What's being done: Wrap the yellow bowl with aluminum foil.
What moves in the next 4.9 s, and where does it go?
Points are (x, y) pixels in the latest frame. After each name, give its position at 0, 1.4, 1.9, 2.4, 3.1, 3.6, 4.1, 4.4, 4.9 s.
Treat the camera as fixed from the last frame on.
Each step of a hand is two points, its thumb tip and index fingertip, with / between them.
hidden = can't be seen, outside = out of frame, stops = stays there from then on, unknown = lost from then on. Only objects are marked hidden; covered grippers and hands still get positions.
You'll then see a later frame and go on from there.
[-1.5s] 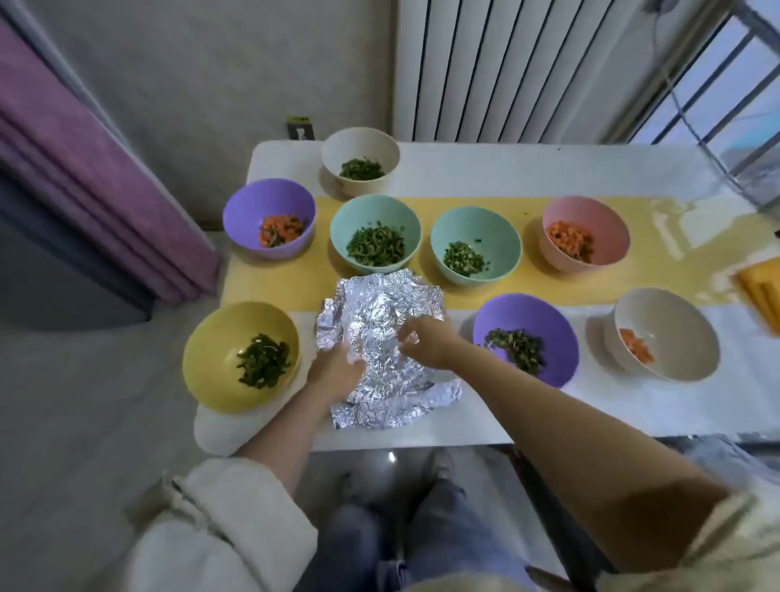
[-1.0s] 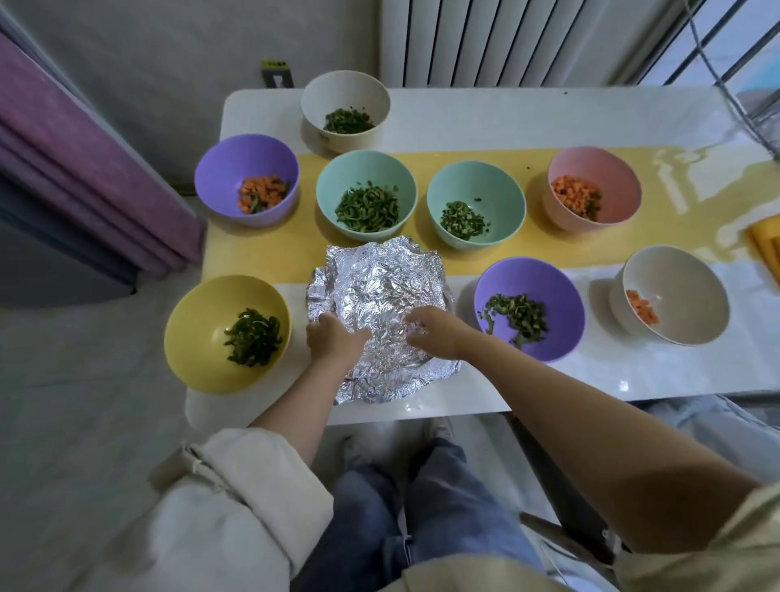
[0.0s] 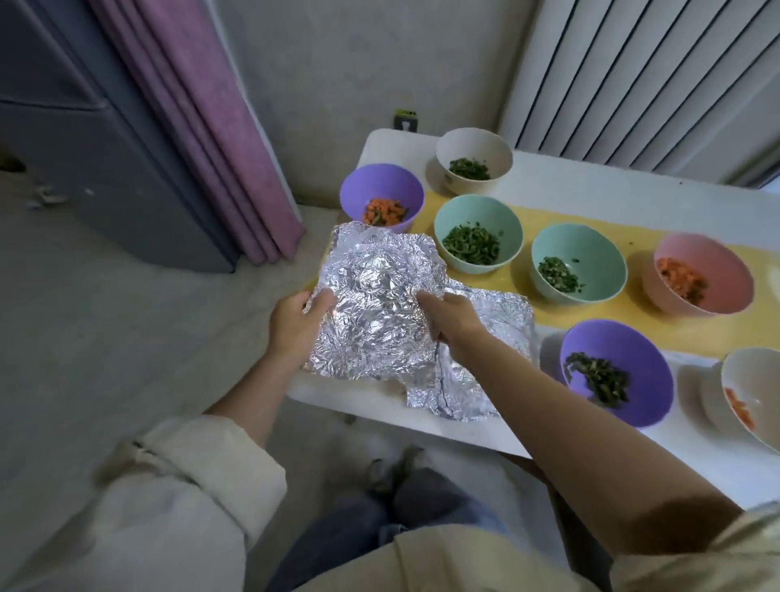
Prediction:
aluminum foil sheet: (375, 302) (354, 307) (355, 306) (355, 306) (357, 317) (350, 323) (357, 320) (347, 318) (350, 324)
left hand: (336, 288)/(330, 313) (312, 289)/(304, 302) (313, 280)/(302, 299) (306, 286)/(298, 308) (304, 300)/(305, 303) (296, 305)/(301, 312) (339, 308)/(343, 291) (360, 314)/(362, 279) (326, 299)/(330, 277)
right hand: (417, 293)/(432, 301) (405, 287)/(409, 309) (400, 288)/(409, 306) (407, 286)/(409, 314) (407, 298)/(410, 317) (401, 303)/(406, 328) (400, 301)/(415, 310) (350, 294)/(366, 269) (377, 296)/(392, 281)

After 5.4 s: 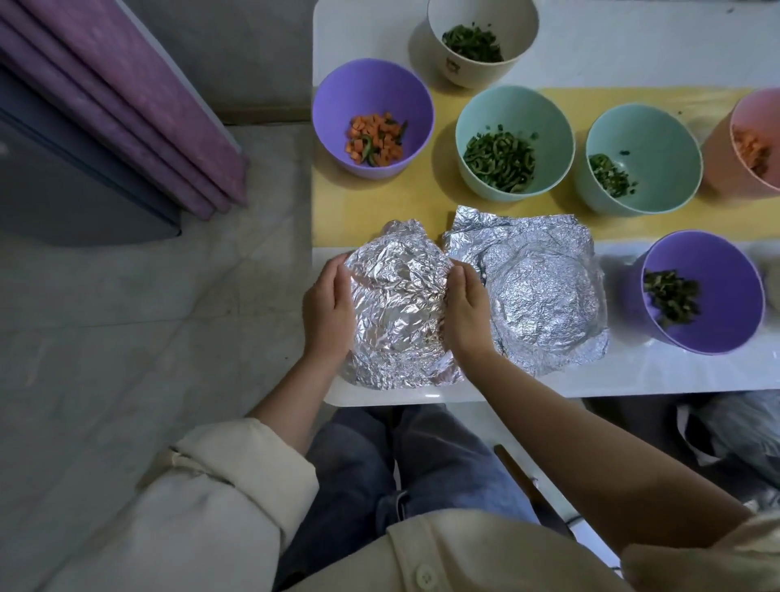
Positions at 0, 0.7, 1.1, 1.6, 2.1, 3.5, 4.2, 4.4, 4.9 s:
aluminum foil sheet: (397, 308) (401, 306) (387, 304) (391, 293) (393, 305) (381, 286) (393, 284) (388, 283) (390, 302)
yellow bowl: (397, 312) (396, 308) (388, 306) (391, 296) (393, 307) (381, 289) (393, 287) (388, 286) (390, 305)
stack of aluminum foil sheets: (534, 290) (534, 290) (534, 290) (534, 290) (534, 290) (559, 302) (562, 320) stops
left hand: (339, 266)/(351, 263) (377, 284)/(359, 245) (361, 304)/(329, 274) (341, 255)/(349, 234) (352, 297)/(333, 269) (311, 263)/(313, 248) (333, 261)/(338, 245) (330, 270)/(320, 246) (344, 256)/(339, 238)
right hand: (456, 270)/(440, 278) (447, 265)/(449, 235) (397, 263)/(394, 233) (449, 260)/(437, 253) (413, 250)/(404, 232) (468, 335)/(469, 325) (467, 265)/(466, 244) (434, 250)/(432, 227) (455, 289)/(459, 310)

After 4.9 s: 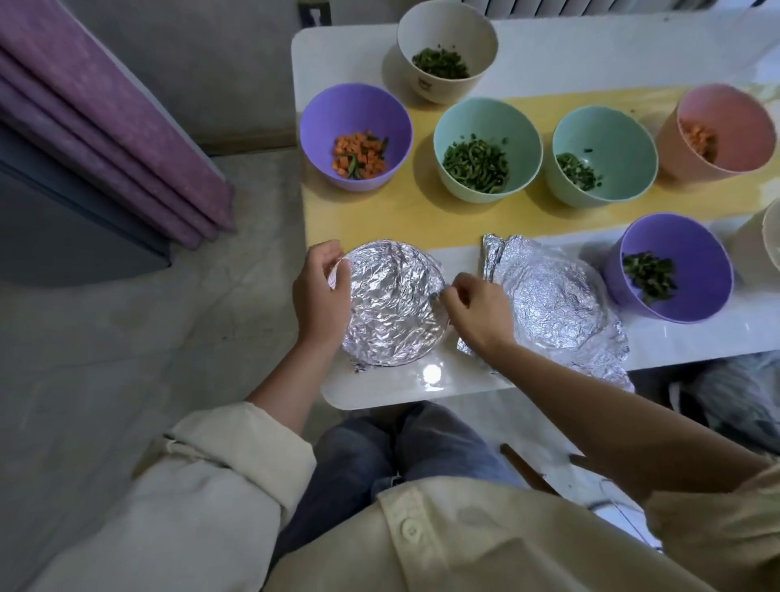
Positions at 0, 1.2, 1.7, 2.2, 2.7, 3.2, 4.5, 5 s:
aluminum foil sheet: (389, 303) (406, 276) (407, 267) stops
yellow bowl: (389, 305) (406, 278) (408, 272) stops
left hand: (342, 263)/(335, 247) (354, 255)/(349, 247) (333, 302)/(347, 326) (362, 301)/(362, 330) (355, 305)/(351, 323) (363, 305)/(357, 333) (368, 309)/(375, 326) (366, 313)/(379, 333)
right hand: (448, 284)/(454, 304) (450, 237)/(442, 234) (385, 342)/(394, 319) (388, 331)/(401, 334) (379, 320)/(396, 332) (386, 324)/(399, 332) (395, 324)/(407, 331) (391, 320)/(406, 327)

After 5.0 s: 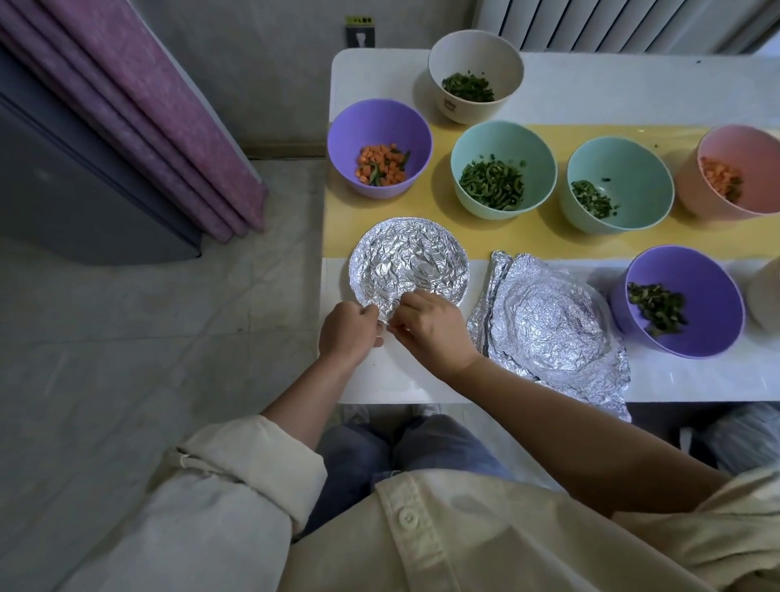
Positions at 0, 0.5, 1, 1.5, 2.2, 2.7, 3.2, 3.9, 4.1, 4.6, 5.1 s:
aluminum foil sheet: (408, 270) (407, 269) (401, 265) (403, 263) (401, 264) (404, 265) (398, 268) (395, 263) (390, 263) (390, 262) (384, 262)
yellow bowl: (408, 275) (407, 274) (401, 269) (403, 268) (401, 269) (404, 269) (399, 273) (396, 268) (390, 267) (391, 267) (384, 267)
left hand: (368, 311)/(378, 331) (362, 304)/(372, 324) (373, 301)/(374, 326) (372, 305)/(374, 321) (372, 310)/(381, 326) (370, 307)/(379, 323) (353, 298)/(364, 318) (359, 308)/(370, 321) (350, 300)/(360, 317) (356, 309)/(370, 326) (350, 306)/(368, 326)
right hand: (389, 319)/(403, 327) (382, 327)/(391, 319) (386, 317)/(392, 326) (382, 310)/(388, 321) (386, 316)/(396, 327) (388, 320)/(398, 328) (390, 323)/(401, 328) (372, 313)/(386, 323) (380, 327)/(391, 316) (377, 315)/(390, 323) (382, 327)/(389, 313)

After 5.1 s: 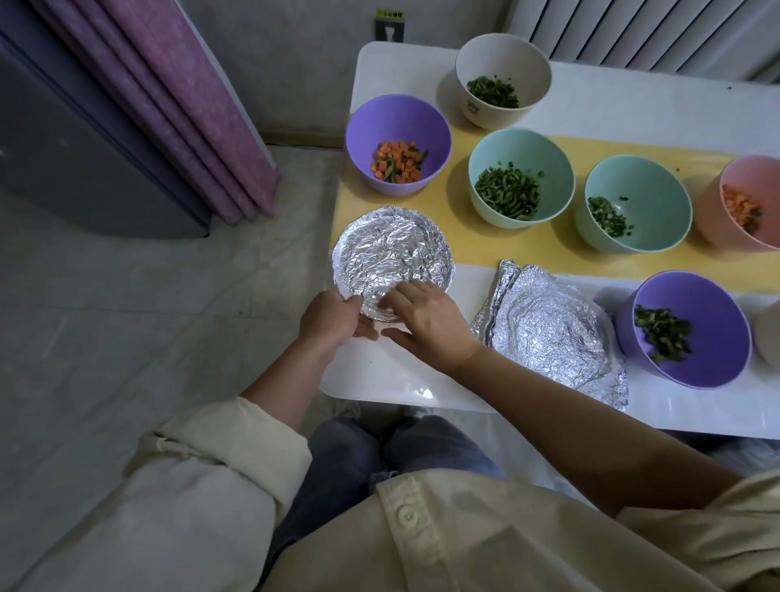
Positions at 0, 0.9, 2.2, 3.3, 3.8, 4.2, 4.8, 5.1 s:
left hand: (354, 300)/(369, 322) (361, 308)/(375, 325) (361, 304)/(375, 321) (358, 287)/(361, 315) (346, 233)/(343, 220) (351, 234)/(366, 237) (330, 254)/(339, 265) (329, 258)/(323, 232)
right hand: (383, 325)/(391, 311) (382, 310)/(393, 320) (373, 309)/(385, 313) (387, 328)/(398, 323) (450, 227)/(445, 216) (440, 230)/(424, 223) (437, 229)/(431, 216) (441, 250)/(444, 237)

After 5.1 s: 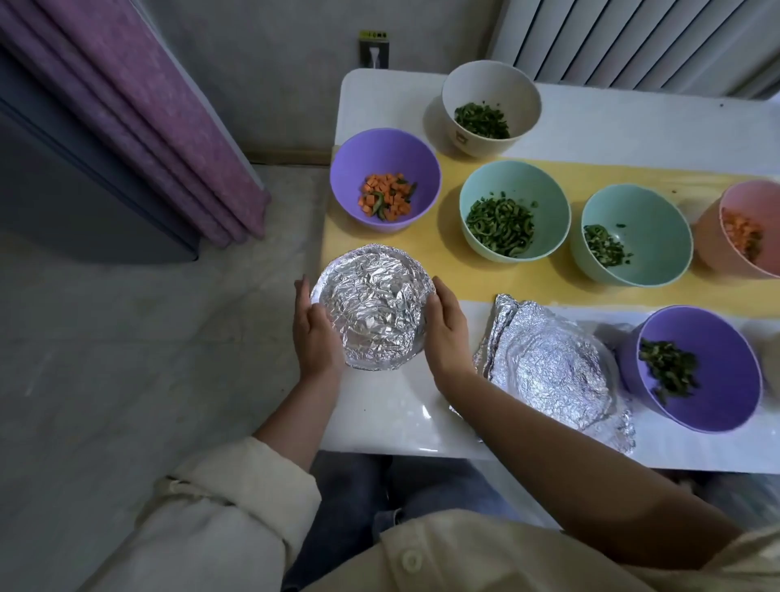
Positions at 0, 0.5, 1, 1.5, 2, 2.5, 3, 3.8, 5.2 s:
left hand: (315, 307)/(309, 277) (314, 305)/(319, 288) (319, 282)/(331, 285) (317, 285)/(329, 295) (321, 276)/(331, 289) (328, 272)/(336, 262) (329, 270)/(342, 280) (321, 284)/(333, 284) (308, 329)/(324, 349)
right hand: (433, 295)/(435, 278) (434, 296)/(420, 286) (423, 271)/(414, 259) (421, 271)/(406, 264) (406, 258)/(392, 252) (390, 247)/(380, 238) (393, 252)/(389, 240) (427, 280)/(409, 277) (428, 365)/(419, 351)

